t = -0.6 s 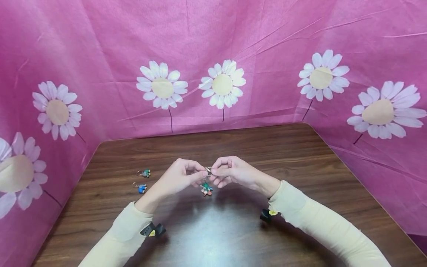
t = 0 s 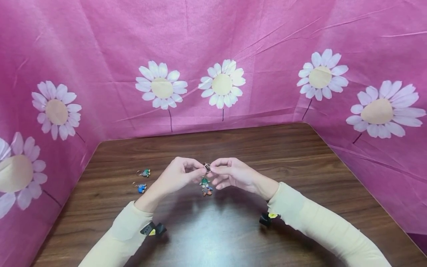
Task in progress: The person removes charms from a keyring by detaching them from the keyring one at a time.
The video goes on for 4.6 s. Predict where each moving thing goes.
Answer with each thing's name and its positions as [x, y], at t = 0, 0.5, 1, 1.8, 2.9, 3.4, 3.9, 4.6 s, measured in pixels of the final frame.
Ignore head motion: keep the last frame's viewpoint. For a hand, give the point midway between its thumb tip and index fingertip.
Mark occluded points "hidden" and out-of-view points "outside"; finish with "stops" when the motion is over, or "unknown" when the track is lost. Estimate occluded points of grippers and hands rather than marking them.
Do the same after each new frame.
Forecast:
metal keyring with clasp: [207, 168] [209, 175] [211, 175] [209, 168] [209, 172] [212, 178] [213, 166] [218, 160]
right hand: [214, 170] [213, 175] [215, 174] [214, 168] [215, 173] [216, 179] [218, 167] [224, 158]

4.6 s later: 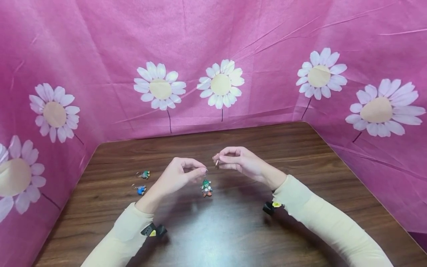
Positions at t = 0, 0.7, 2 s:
green figure charm: [206, 183] [183, 176] hidden
metal keyring with clasp: [218, 161] [243, 165] hidden
left hand: [209, 172] [186, 164] unknown
right hand: [223, 159] [247, 159] unknown

